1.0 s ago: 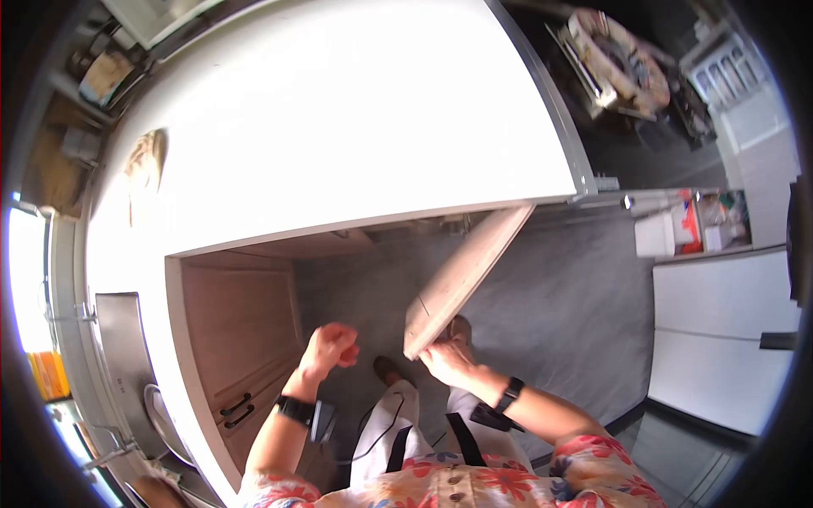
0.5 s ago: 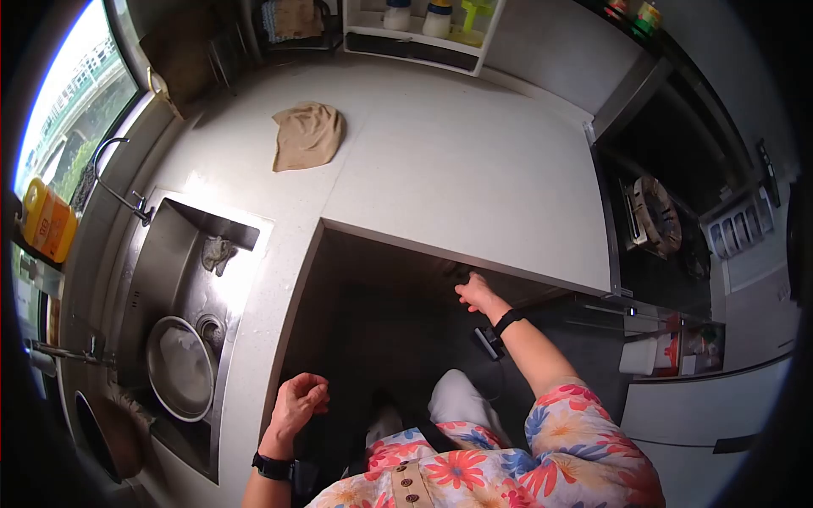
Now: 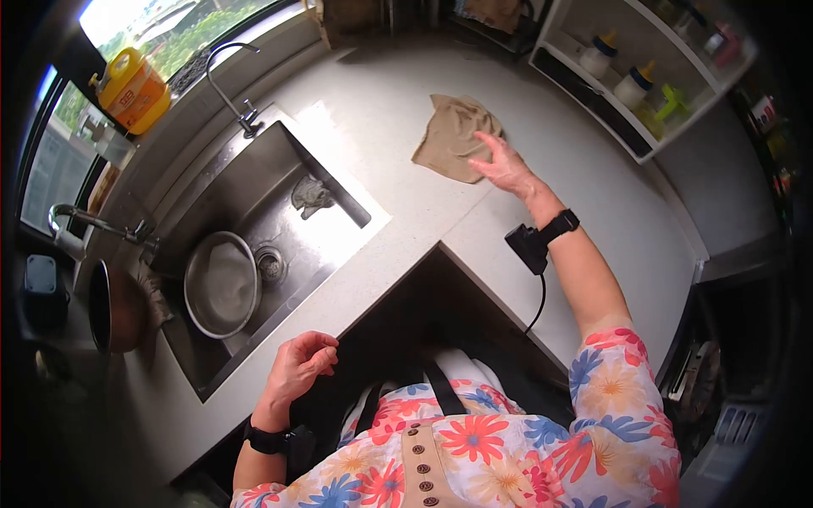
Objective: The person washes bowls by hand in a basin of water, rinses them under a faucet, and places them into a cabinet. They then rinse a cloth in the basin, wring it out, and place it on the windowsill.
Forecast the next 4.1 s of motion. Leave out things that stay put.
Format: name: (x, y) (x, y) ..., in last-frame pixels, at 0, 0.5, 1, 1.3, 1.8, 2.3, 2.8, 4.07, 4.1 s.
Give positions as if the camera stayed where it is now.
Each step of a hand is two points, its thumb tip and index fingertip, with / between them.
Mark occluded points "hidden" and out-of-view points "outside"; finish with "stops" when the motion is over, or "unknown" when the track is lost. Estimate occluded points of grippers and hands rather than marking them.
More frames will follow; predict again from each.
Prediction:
tan cloth: (455, 137) (513, 190) (588, 188) stops
white dishcloth: (229, 282) (229, 282) (229, 282) (295, 321) (236, 362) (267, 322) (220, 351) (187, 430) (180, 440)
left hand: (334, 349)/(336, 348) (258, 401)/(261, 397) (291, 369)/(293, 364) (309, 355)/(313, 350) (305, 291)/(319, 283) (322, 299)/(335, 301) (301, 282)/(320, 279) (313, 314)/(319, 312) (313, 321)/(321, 317)
right hand: (469, 162)/(478, 134) (485, 178)/(480, 159) (359, 281)/(339, 266) (379, 288)/(371, 281) (304, 290)/(308, 285) (350, 278)/(349, 273) (309, 293)/(319, 302) (329, 309)/(287, 302) (334, 312)/(289, 307)

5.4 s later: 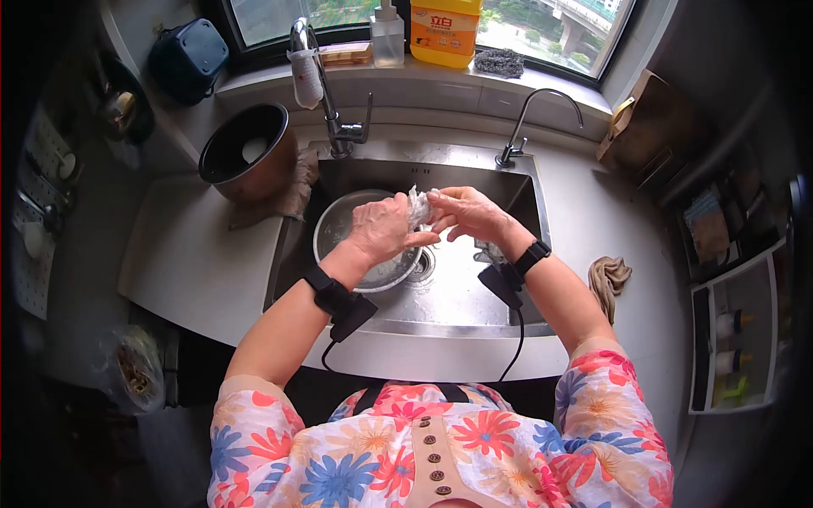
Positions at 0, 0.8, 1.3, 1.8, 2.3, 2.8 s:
white dishcloth: (418, 210) (432, 159) (437, 134) (456, 117) (440, 76) (439, 85)
left hand: (433, 240)/(399, 213) (385, 135)/(404, 133) (389, 124)/(389, 125) (456, 167)/(451, 153) (405, 47)/(423, 48) (406, 56)/(423, 54)
right hand: (431, 200)/(427, 211) (467, 142)/(461, 150) (453, 85)/(447, 93) (453, 66)/(452, 71) (436, 21)/(437, 24) outside

